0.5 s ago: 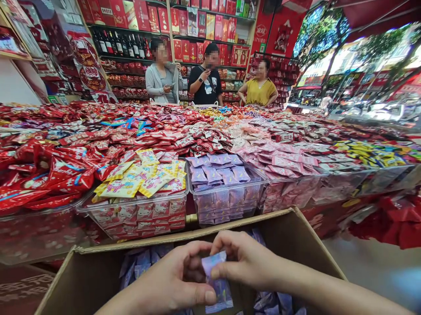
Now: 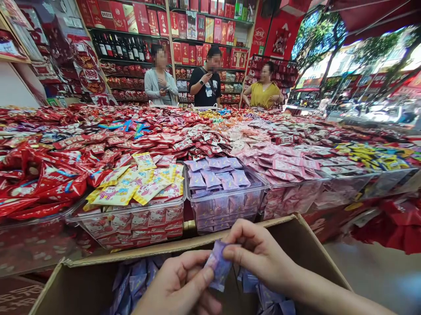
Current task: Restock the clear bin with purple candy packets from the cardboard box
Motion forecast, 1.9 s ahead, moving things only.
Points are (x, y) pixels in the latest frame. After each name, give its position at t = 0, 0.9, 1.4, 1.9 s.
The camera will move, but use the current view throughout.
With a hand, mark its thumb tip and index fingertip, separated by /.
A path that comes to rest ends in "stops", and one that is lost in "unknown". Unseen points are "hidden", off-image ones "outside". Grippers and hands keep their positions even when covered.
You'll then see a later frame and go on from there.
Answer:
purple candy packet: (218, 265) (212, 257) (216, 277) (229, 176)
left hand: (218, 268)/(222, 251) (210, 256)/(198, 233) (214, 274)/(205, 235) (202, 262)/(201, 237)
right hand: (224, 250)/(229, 248) (222, 279)/(212, 255) (219, 287)/(207, 258) (235, 174)/(235, 170)

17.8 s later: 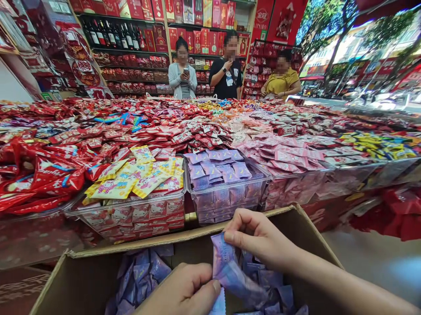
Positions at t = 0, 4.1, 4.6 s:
purple candy packet: (226, 261) (214, 182) (217, 181)
purple candy packet: (218, 303) hidden (206, 261)
right hand: (224, 237)/(236, 238) (218, 174)/(209, 178) (207, 248)/(212, 256)

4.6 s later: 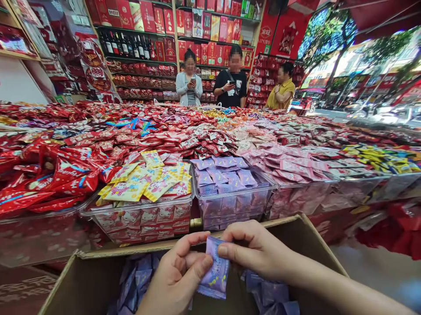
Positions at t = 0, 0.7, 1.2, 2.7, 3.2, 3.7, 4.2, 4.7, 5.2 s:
purple candy packet: (215, 268) (232, 164) (226, 183) hidden hidden hidden hidden hidden hidden
left hand: (212, 258)/(211, 238) (225, 182)/(233, 186) (225, 180)/(230, 179) (239, 177)/(228, 183) unknown
right hand: (216, 254)/(221, 263) (239, 161)/(234, 162) (229, 178)/(223, 181) (248, 163)/(244, 165) (260, 252)/(255, 255) (244, 285)/(240, 297) (234, 190)/(229, 191) (235, 190)/(232, 192) (239, 190)/(237, 193)

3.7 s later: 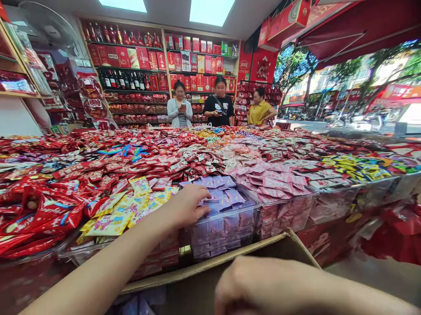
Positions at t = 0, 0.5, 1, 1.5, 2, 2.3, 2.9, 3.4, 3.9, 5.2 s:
left hand: (210, 209)/(212, 202) (211, 209)/(208, 208) (208, 211)/(207, 212) (210, 214)/(207, 217) (206, 214)/(207, 213) (206, 213)/(209, 212) (198, 213)/(207, 210) (194, 216)/(195, 219) (198, 213)/(209, 208) unknown
right hand: outside (222, 213)/(218, 214) (222, 212)/(221, 214) (226, 212)/(225, 215) (225, 212)/(224, 212) (222, 213)/(217, 209) (221, 213)/(217, 209) (221, 211)/(217, 208) (219, 212)/(214, 208) (239, 209)/(249, 215)

